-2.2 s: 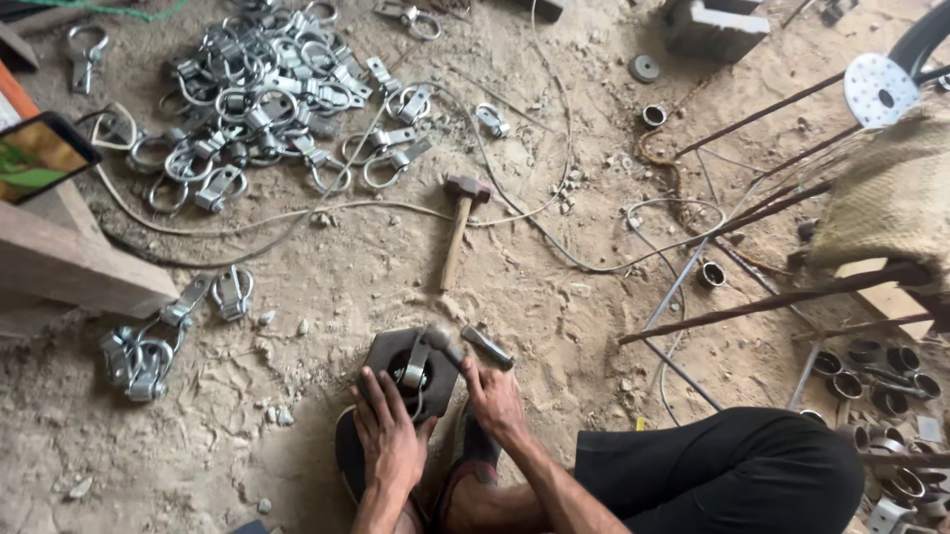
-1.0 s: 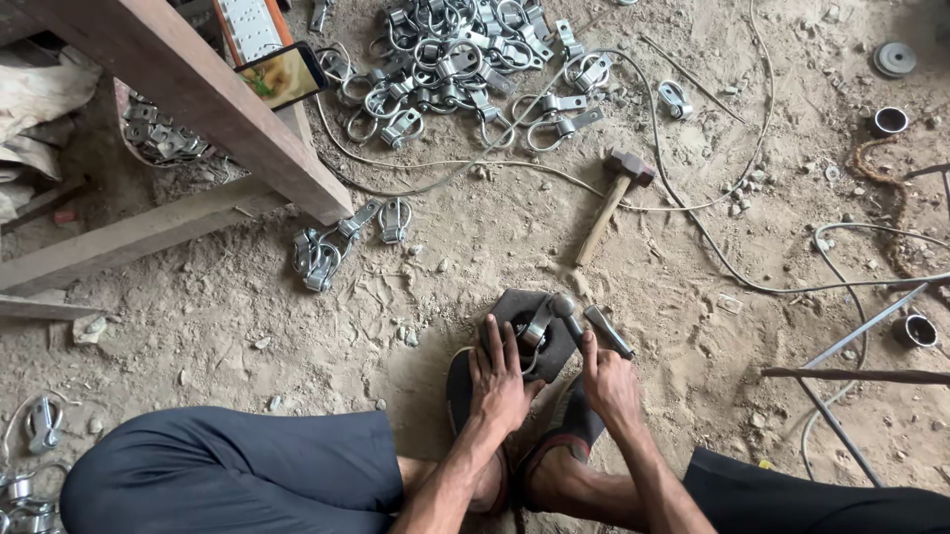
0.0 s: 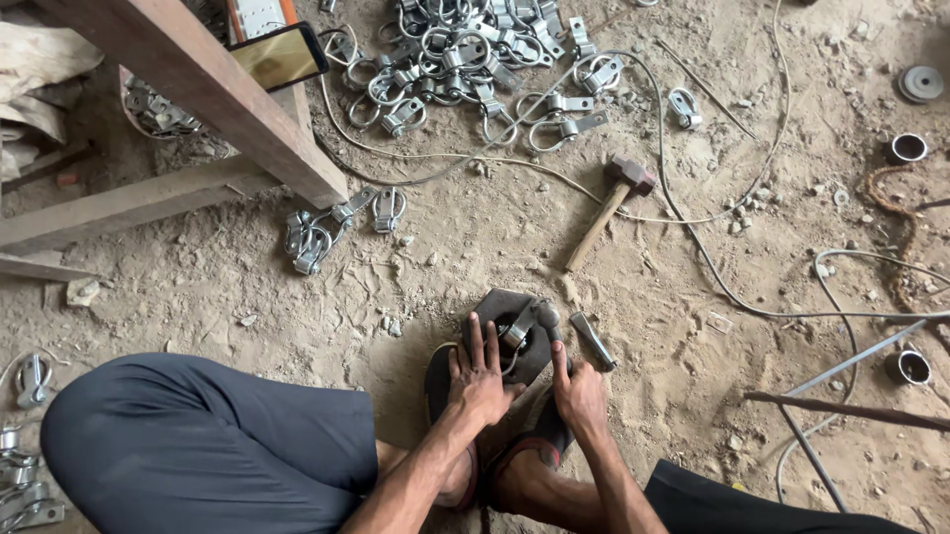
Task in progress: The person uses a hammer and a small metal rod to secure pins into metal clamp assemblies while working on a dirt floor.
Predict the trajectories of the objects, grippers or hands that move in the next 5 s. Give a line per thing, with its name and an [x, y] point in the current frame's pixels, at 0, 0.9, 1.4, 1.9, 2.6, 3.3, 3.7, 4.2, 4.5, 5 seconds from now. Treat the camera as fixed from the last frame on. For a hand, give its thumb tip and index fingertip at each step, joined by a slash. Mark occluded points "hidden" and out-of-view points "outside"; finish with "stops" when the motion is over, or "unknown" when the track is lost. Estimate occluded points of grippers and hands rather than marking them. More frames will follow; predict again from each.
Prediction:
right hand: [558, 346]/[560, 384] [558, 345]/[561, 389] [558, 346]/[561, 391] [559, 348]/[560, 387] [553, 357]/[554, 360] [547, 359]/[559, 353] [549, 362]/[563, 353] [551, 356]/[564, 348] [553, 354]/[562, 351] [554, 352]/[558, 356]

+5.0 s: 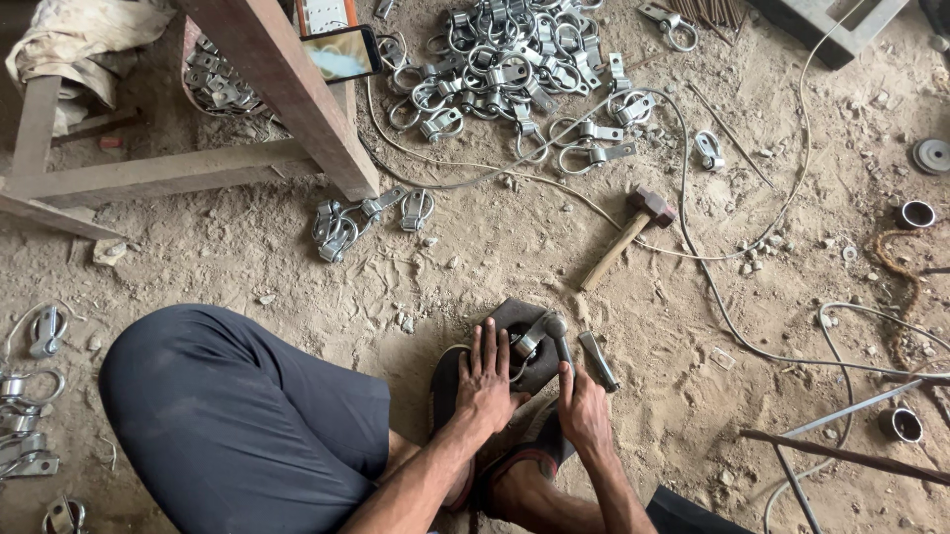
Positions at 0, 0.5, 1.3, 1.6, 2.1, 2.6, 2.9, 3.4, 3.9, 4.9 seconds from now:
ball-peen hammer: [561, 346] [563, 347] [588, 332] [584, 330] [579, 333] [582, 353] [582, 353] [578, 352] [581, 345] [566, 329]
metal clamp assembly with ring: [524, 346] [525, 345] [526, 345] [531, 346] [546, 342] [537, 342] [531, 342] [530, 344] [511, 328] [530, 336]
left hand: [531, 398]/[499, 329] [531, 398]/[499, 329] [530, 397]/[502, 326] [532, 399]/[505, 327] [533, 395]/[503, 328] [539, 372]/[527, 326] [519, 357]/[517, 346] [529, 319]/[513, 319] [491, 332]/[488, 340] [562, 407]/[556, 344]
right hand: [565, 367]/[568, 372] [566, 366]/[568, 373] [589, 354]/[573, 376] [587, 352]/[574, 374] [582, 355]/[572, 381] [586, 369]/[580, 397] [585, 370]/[577, 397] [583, 370]/[573, 395] [585, 362]/[576, 385] [570, 349]/[569, 367]

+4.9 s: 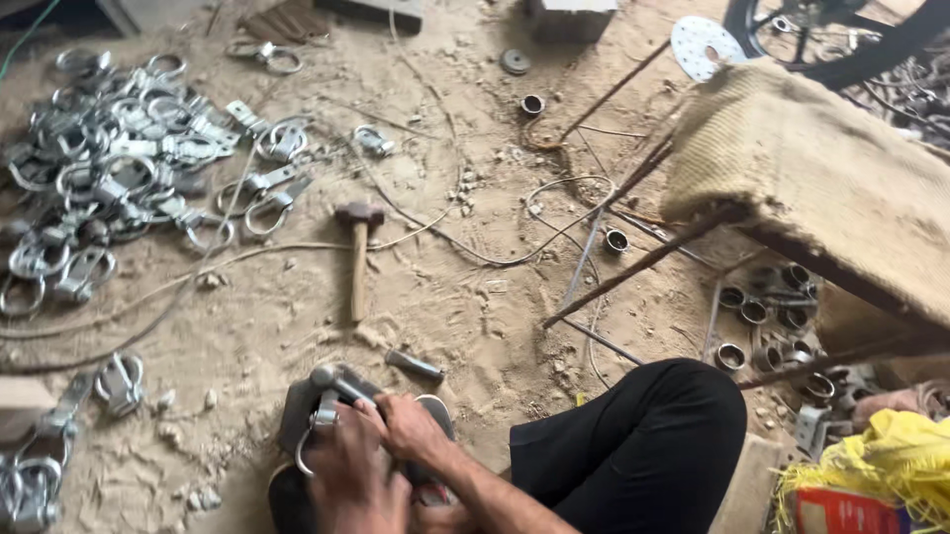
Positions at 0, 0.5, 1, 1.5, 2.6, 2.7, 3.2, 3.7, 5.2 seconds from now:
ball-peen hammer: [347, 390] [372, 383] [370, 386] [366, 390] [360, 402] [361, 399] [368, 394] [372, 390] [358, 386]
metal clamp assembly with ring: [322, 421] [348, 415] [348, 415] [338, 422] [339, 424] [338, 424] [343, 419] [351, 415] [353, 414]
left hand: [379, 467]/[330, 423] [473, 469]/[453, 425] [486, 475]/[472, 453] [350, 454]/[330, 487] [320, 479]/[324, 457] [321, 487]/[334, 472] [343, 487]/[354, 485] [392, 503]/[337, 440] [384, 518]/[333, 450]
right hand: [361, 406]/[375, 418] [385, 394]/[401, 409] [382, 403]/[395, 409] [378, 410]/[388, 415] [371, 420]/[381, 426] [372, 417]/[383, 429] [379, 415]/[394, 405] [383, 410]/[394, 408] [369, 406]/[386, 425]

